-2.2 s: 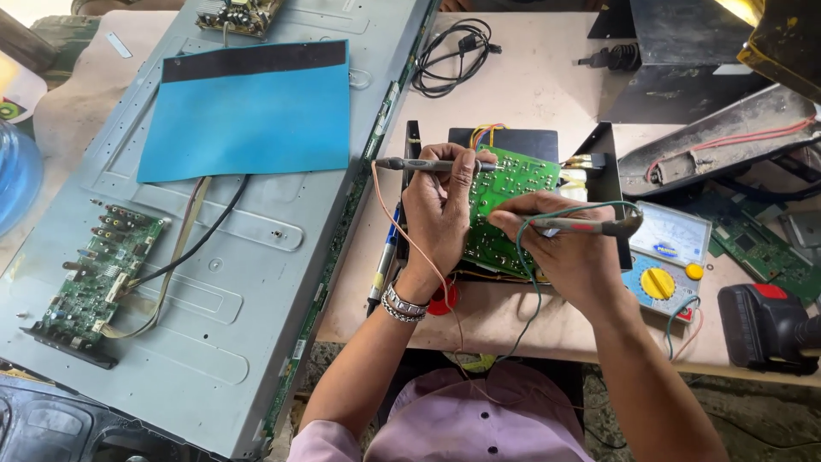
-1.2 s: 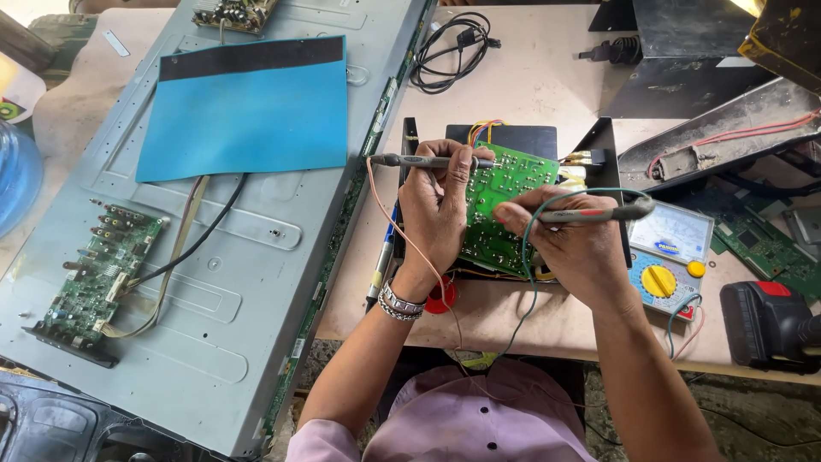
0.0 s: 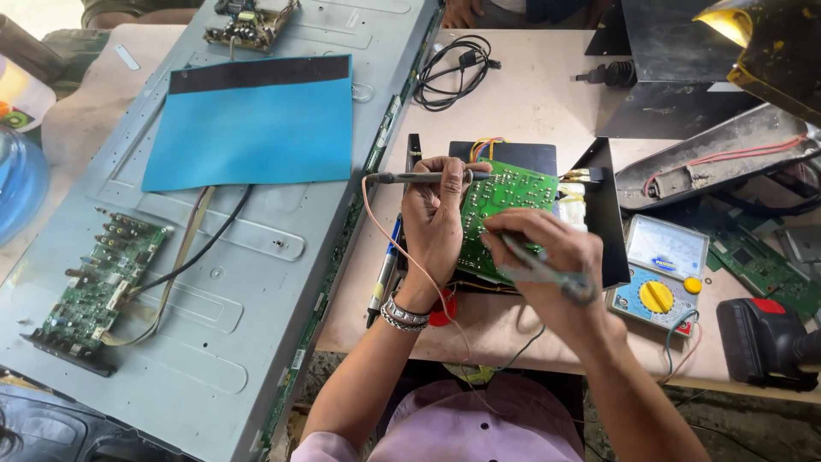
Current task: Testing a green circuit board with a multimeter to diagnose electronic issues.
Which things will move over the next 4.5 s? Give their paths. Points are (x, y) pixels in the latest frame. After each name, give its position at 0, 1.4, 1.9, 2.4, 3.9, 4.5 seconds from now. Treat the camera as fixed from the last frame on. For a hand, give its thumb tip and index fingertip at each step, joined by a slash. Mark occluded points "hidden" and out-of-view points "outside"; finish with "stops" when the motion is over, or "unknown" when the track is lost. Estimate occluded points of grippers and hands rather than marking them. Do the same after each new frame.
grey multimeter probe with red tip and green lead: (536, 263) (582, 254) (585, 302) (587, 284) (605, 287) (605, 279)
left hand: (456, 161)/(465, 170) (447, 168)/(459, 178) (465, 173)/(472, 179) (472, 173)/(478, 183) stops
right hand: (485, 238)/(481, 227) (506, 223)/(504, 227) (520, 276)/(519, 264) (524, 268)/(519, 258) (536, 272)/(536, 267) (533, 272)/(532, 269)

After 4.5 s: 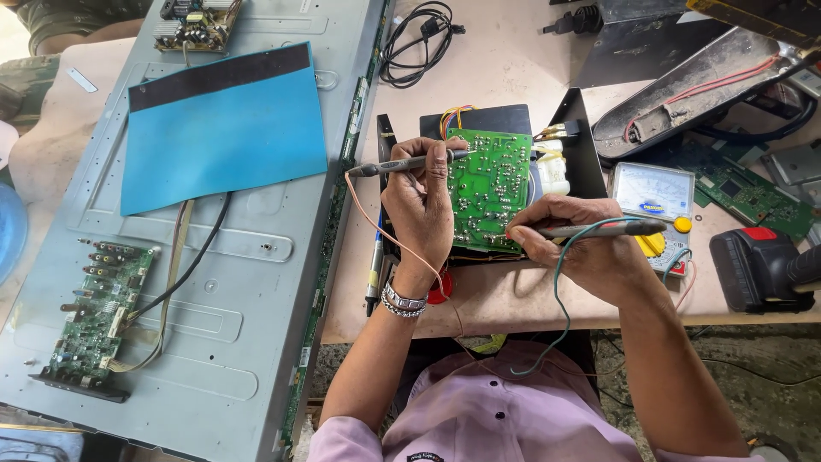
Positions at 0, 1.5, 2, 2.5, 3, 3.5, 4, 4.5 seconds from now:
grey multimeter probe with black tip and orange lead: (404, 164) (404, 164) (404, 166) (405, 165) (408, 165) (407, 166) (464, 185) (462, 180)
grey multimeter probe with red tip and green lead: (586, 231) (518, 161) (521, 160) (570, 173) (583, 280) (608, 273) (588, 284) (586, 280)
left hand: (437, 144)/(444, 154) (433, 143)/(439, 153) (434, 145)/(441, 154) (435, 146)/(442, 155) (438, 146)/(445, 156) (438, 145)/(445, 155) (504, 176)/(494, 174) (500, 170)/(490, 171)
right hand: (515, 236)/(514, 233) (466, 191)/(487, 215) (470, 186)/(486, 215) (504, 182)/(503, 201) (507, 254)/(514, 243) (531, 248)/(539, 241) (512, 251)/(525, 241) (512, 246)/(518, 242)

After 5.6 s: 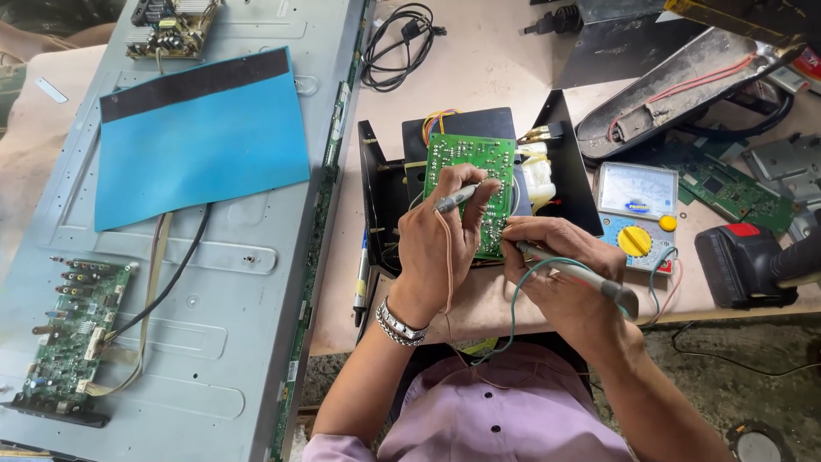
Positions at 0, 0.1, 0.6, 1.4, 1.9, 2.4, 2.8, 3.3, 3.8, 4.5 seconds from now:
grey multimeter probe with red tip and green lead: (573, 271) (568, 281) (562, 293) (575, 282) (588, 268) (594, 263) (595, 263) (591, 243) stops
right hand: (497, 239)/(505, 237) (497, 246)/(502, 246) (497, 243)/(500, 243) (495, 247)/(508, 242) (514, 241)/(520, 233) (515, 241)/(521, 234) (515, 246)/(521, 240) (517, 235)/(521, 226) (518, 234)/(521, 226) (520, 229)/(525, 220)

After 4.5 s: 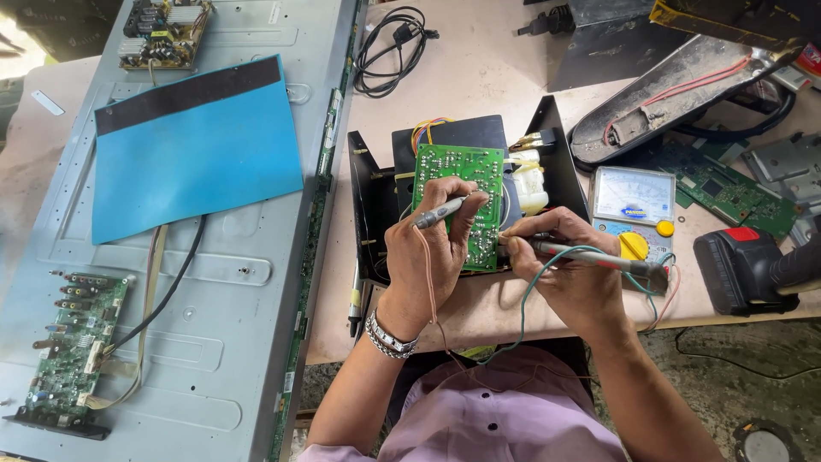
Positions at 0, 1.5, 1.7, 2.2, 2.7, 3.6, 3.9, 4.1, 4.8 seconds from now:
grey multimeter probe with black tip and orange lead: (444, 210) (423, 279) (425, 269) (420, 266) stops
grey multimeter probe with red tip and green lead: (584, 255) (579, 286) (578, 283) (573, 285) stops
left hand: (482, 197)/(467, 193) (477, 260)/(463, 252) (474, 255)/(461, 249) (474, 252)/(462, 248) (472, 253)/(459, 247) (460, 255)/(452, 248) (461, 256)/(453, 249) (461, 257)/(452, 248) (473, 253)/(461, 247)
right hand: (511, 242)/(516, 233) (512, 258)/(514, 244) (508, 253)/(511, 241) (500, 260)/(504, 249) (498, 260)/(502, 252) (509, 264)/(511, 249) (508, 266)/(510, 249) (508, 264)/(510, 249) (496, 261)/(493, 252)

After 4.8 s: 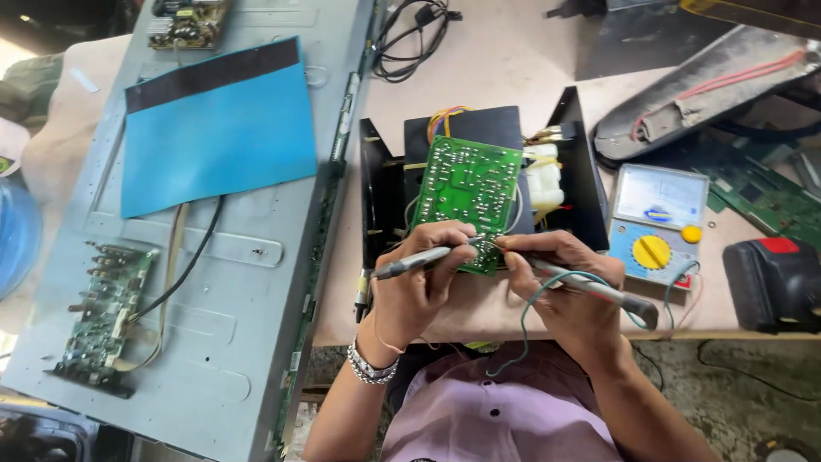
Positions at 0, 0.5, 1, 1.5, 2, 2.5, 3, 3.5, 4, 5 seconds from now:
grey multimeter probe with black tip and orange lead: (421, 258) (419, 256) (351, 258) (342, 282) (337, 277) (335, 277) (340, 296) stops
grey multimeter probe with red tip and green lead: (580, 281) (568, 281) (575, 271) (518, 268) (509, 260) (528, 278) (558, 237) (517, 158) (524, 117) (536, 128)
left hand: (477, 248)/(465, 241) (472, 243)/(463, 239) (400, 246)/(401, 240) (380, 263)/(378, 261) (379, 261)/(378, 258) (377, 268)/(373, 264) (383, 284)/(381, 269) (389, 279)/(385, 272) (385, 279)/(382, 271) (382, 275)/(381, 268)
right hand: (501, 257)/(499, 247) (496, 254)/(494, 249) (497, 255)/(499, 248) (447, 259)/(446, 253) (437, 256)/(437, 252) (455, 260)/(452, 254) (482, 223)/(481, 214) (442, 160)/(447, 151) (458, 109)/(465, 116) (471, 139)/(470, 138)

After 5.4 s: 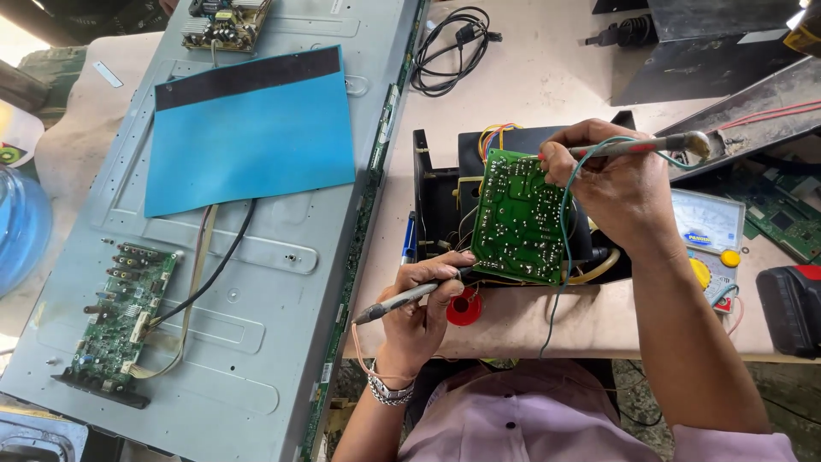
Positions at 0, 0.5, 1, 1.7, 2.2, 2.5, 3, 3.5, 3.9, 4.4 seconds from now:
grey multimeter probe with red tip and green lead: (618, 149) (623, 149) (624, 149) (614, 149) (613, 152) (614, 152) (618, 150) (612, 150) (668, 271) (603, 273)
right hand: (552, 154)/(542, 155) (547, 151)/(541, 158) (550, 153)/(544, 161) (558, 151)/(552, 155) (557, 153)/(549, 156) (557, 155)/(548, 155) (548, 150)/(543, 158) (531, 153)/(533, 152) (570, 237)/(572, 234) (540, 244)/(512, 238)

